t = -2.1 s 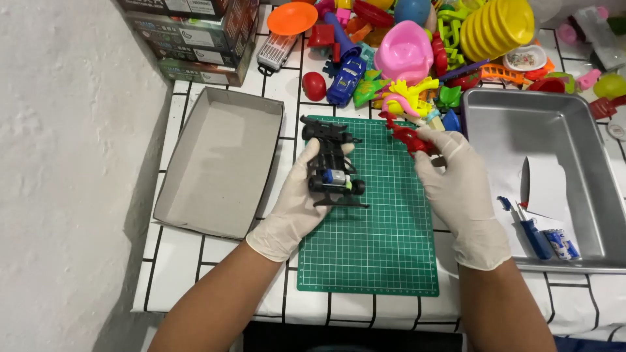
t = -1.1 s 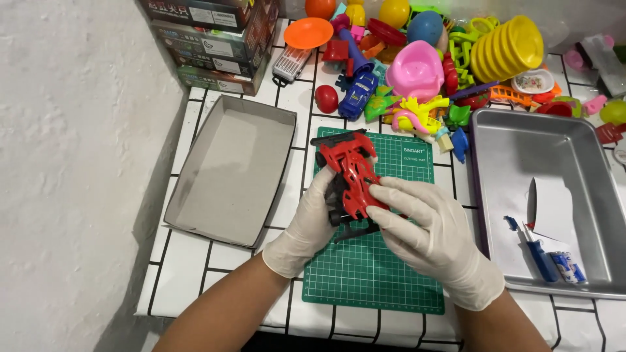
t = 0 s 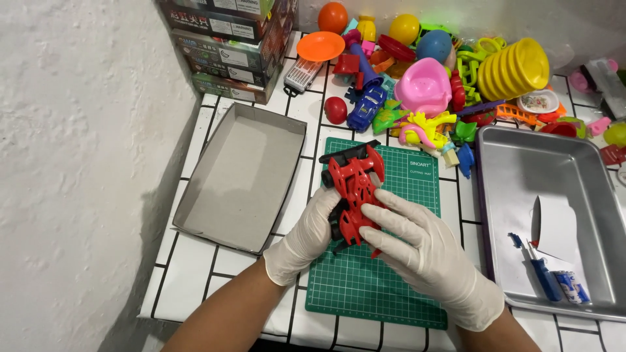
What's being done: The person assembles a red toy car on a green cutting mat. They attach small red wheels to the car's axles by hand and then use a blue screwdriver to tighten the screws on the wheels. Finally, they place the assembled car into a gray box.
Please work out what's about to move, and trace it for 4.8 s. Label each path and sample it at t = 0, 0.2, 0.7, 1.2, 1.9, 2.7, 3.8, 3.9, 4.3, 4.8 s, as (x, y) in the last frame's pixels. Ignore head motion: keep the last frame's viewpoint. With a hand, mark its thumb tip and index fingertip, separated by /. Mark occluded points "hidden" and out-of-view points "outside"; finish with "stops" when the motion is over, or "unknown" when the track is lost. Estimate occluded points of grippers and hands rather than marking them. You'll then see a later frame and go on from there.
black toy car chassis: (345, 199) (346, 200) (352, 202) (353, 202) (354, 201) (360, 203) (337, 171) (332, 169) (337, 177) (342, 189)
red toy car body shell: (355, 195) (355, 194) (359, 192) (357, 192) (356, 190) (360, 187) (335, 160) (329, 157) (334, 166) (342, 176)
left hand: (351, 179)/(376, 185) (349, 178)/(378, 183) (347, 178)/(381, 180) (346, 173)/(372, 175) (353, 181)/(377, 185) (374, 183)/(376, 183) (340, 159)/(340, 148) (334, 155)/(333, 145) (342, 159)/(341, 160) (349, 166)/(348, 174)
right hand: (379, 240)/(362, 228) (382, 237)/(363, 227) (376, 240)/(372, 216) (378, 233)/(371, 202) (378, 232)/(368, 205) (372, 219)/(365, 192) (372, 194)/(374, 190) (364, 203)/(366, 198) (354, 214)/(357, 209) (356, 218)/(355, 218)

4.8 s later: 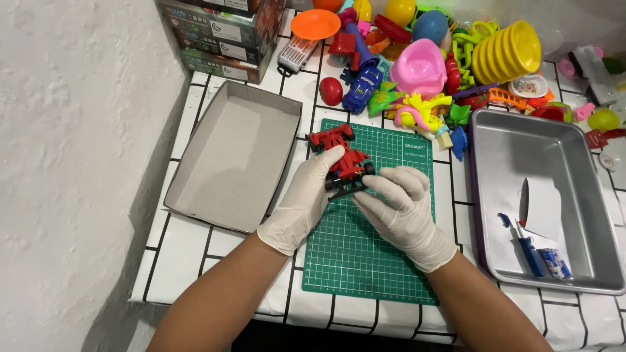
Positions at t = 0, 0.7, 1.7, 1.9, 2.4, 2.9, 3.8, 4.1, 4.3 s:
black toy car chassis: (341, 166) (347, 172) (342, 172) (342, 172) (346, 173) (351, 174) (357, 176) (360, 179) (363, 180)
red toy car body shell: (341, 154) (346, 159) (343, 158) (344, 157) (348, 158) (353, 160) (363, 160) (367, 163) (370, 163)
left hand: (349, 143)/(347, 151) (359, 149)/(356, 158) (356, 148)/(349, 153) (356, 149)/(349, 152) (358, 153)/(355, 157) (364, 154)/(360, 159) (376, 149)/(369, 153) (380, 151)/(364, 152) (385, 152)/(366, 150)
right hand: (355, 195)/(354, 195) (356, 194)/(362, 190) (360, 184)/(361, 181) (366, 175)/(364, 172) (370, 178)/(365, 172) (364, 184)/(361, 188) (374, 179)/(368, 184) (384, 184)/(374, 188) (391, 186)/(381, 191)

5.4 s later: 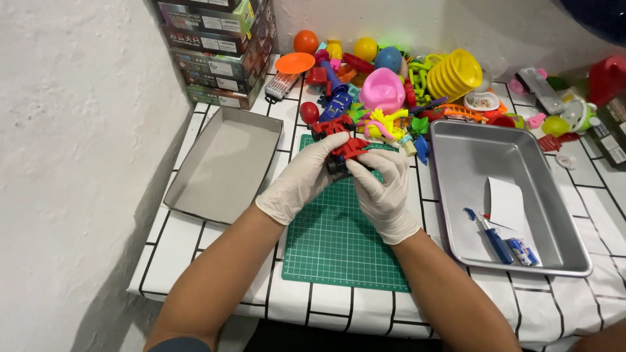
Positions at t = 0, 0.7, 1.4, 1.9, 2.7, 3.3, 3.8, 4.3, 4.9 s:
black toy car chassis: (336, 154) (330, 158) (326, 152) (336, 152) (331, 151) (333, 150) (352, 165) (352, 165) (353, 158)
red toy car body shell: (340, 140) (332, 146) (327, 142) (336, 148) (332, 146) (334, 145) (352, 165) (353, 164) (354, 157)
left hand: (352, 130)/(349, 136) (343, 141)/(344, 149) (334, 137)/(335, 145) (349, 157)/(346, 147) (345, 152)/(340, 147) (348, 156)/(342, 146) (358, 181)/(357, 162) (359, 171)/(357, 158) (358, 164)/(352, 155)
right hand: (356, 162)/(347, 160) (342, 170)/(334, 172) (348, 178)/(352, 161) (368, 153)/(361, 139) (331, 185)/(346, 143) (335, 197)/(351, 140) (362, 160)/(369, 144) (353, 166)/(369, 131) (351, 166)/(362, 137)

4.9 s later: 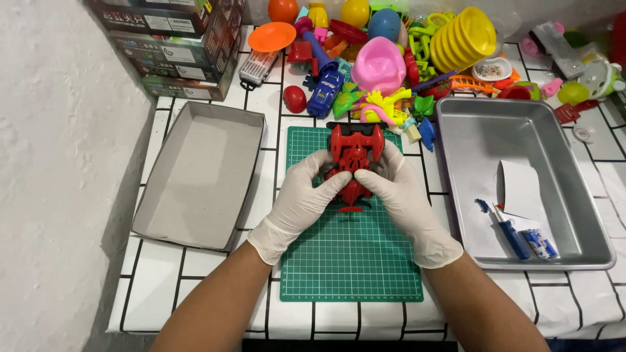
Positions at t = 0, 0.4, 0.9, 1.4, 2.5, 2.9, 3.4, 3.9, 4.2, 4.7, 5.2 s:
black toy car chassis: (352, 168) (362, 159) (369, 159) (358, 170) (352, 206) (351, 212) stops
red toy car body shell: (353, 166) (363, 158) (369, 157) (361, 168) (352, 202) stops
small red wheel: hidden hidden (303, 193) (303, 193) (309, 181) (324, 179) (348, 175) (374, 165) (372, 169) (369, 173) (368, 174)
left hand: (358, 173)/(350, 160) (317, 146)/(328, 137) (277, 174)/(260, 97) (272, 187)/(249, 100) (307, 183)/(308, 182) (322, 170)/(324, 166) (352, 178)/(351, 163) (361, 203)/(345, 150) (359, 203)/(347, 155) stops
right hand: (349, 174)/(359, 135) (353, 166)/(361, 137) (365, 164)/(376, 124) (354, 174)/(364, 129) (349, 192)/(374, 168) (369, 176)/(375, 150) (350, 182)/(347, 167) (373, 170)/(371, 159) (372, 173)/(367, 159) (371, 178)/(365, 168) (372, 179)/(366, 167)

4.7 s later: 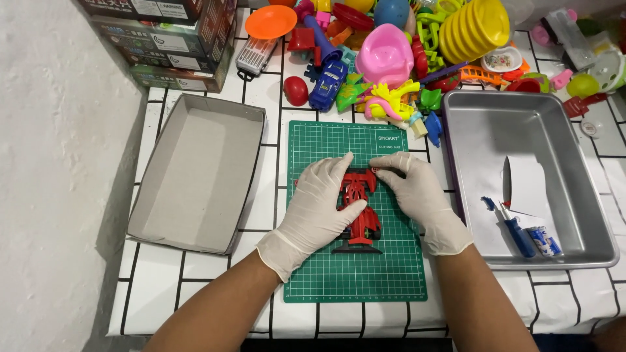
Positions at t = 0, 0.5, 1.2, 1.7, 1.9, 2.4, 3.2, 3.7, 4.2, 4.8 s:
small red wheel: hidden hidden hidden hidden hidden (305, 177) (340, 172) (336, 164) (363, 152) (362, 160)
left hand: (363, 203)/(351, 154) (362, 203)/(350, 154) (362, 204)/(350, 155) (362, 205)/(350, 154) (364, 207)/(350, 154) (299, 180)/(297, 184) (339, 176)/(342, 168) (331, 167)/(327, 150) (353, 188)/(328, 191) (350, 183)/(336, 181)
right hand: (377, 174)/(370, 164) (377, 176)/(371, 163) (380, 172)/(374, 160) (378, 178)/(376, 167) (384, 177)/(383, 162) (396, 158)/(389, 145) (354, 177)/(347, 164) (337, 169)/(330, 159) (360, 159)/(358, 142) (363, 167)/(358, 155)

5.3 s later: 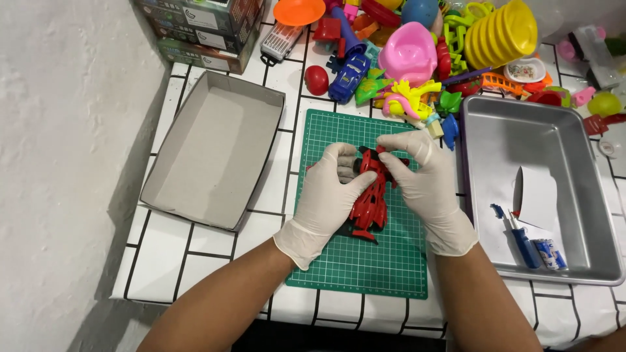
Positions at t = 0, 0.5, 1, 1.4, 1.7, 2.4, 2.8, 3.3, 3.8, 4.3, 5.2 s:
black toy car chassis: (369, 197) (379, 202) (383, 209) (383, 212) (384, 211) (383, 213) (383, 211) (381, 204) (363, 178) (369, 171) (322, 132)
red toy car body shell: (371, 195) (382, 201) (386, 209) (385, 211) (385, 210) (386, 213) (385, 210) (383, 203) (363, 176) (370, 167) (322, 125)
small red wheel: hidden hidden hidden hidden hidden hidden hidden (421, 183) (394, 135) (401, 127) (337, 74)
small red wheel: (380, 150) (386, 158) (390, 168) (389, 168) (388, 167) (389, 167) (389, 165) (382, 158) (341, 128) (349, 118) (281, 89)
left hand: (375, 174)/(355, 151) (389, 188)/(374, 154) (395, 200)/(386, 159) (393, 201)/(384, 163) (391, 199)/(382, 165) (394, 203)/(385, 167) (393, 200)/(385, 162) (389, 189)/(378, 155) (359, 152)/(346, 133) (369, 157)/(358, 140) (326, 121)/(323, 116)
right hand: (379, 152)/(379, 137) (389, 161)/(386, 146) (396, 171)/(386, 159) (391, 173)/(384, 163) (394, 170)/(384, 163) (397, 170)/(387, 160) (411, 170)/(399, 157) (419, 159)/(409, 156) (371, 171)/(372, 142) (367, 168)/(369, 137) (323, 222)/(319, 216)

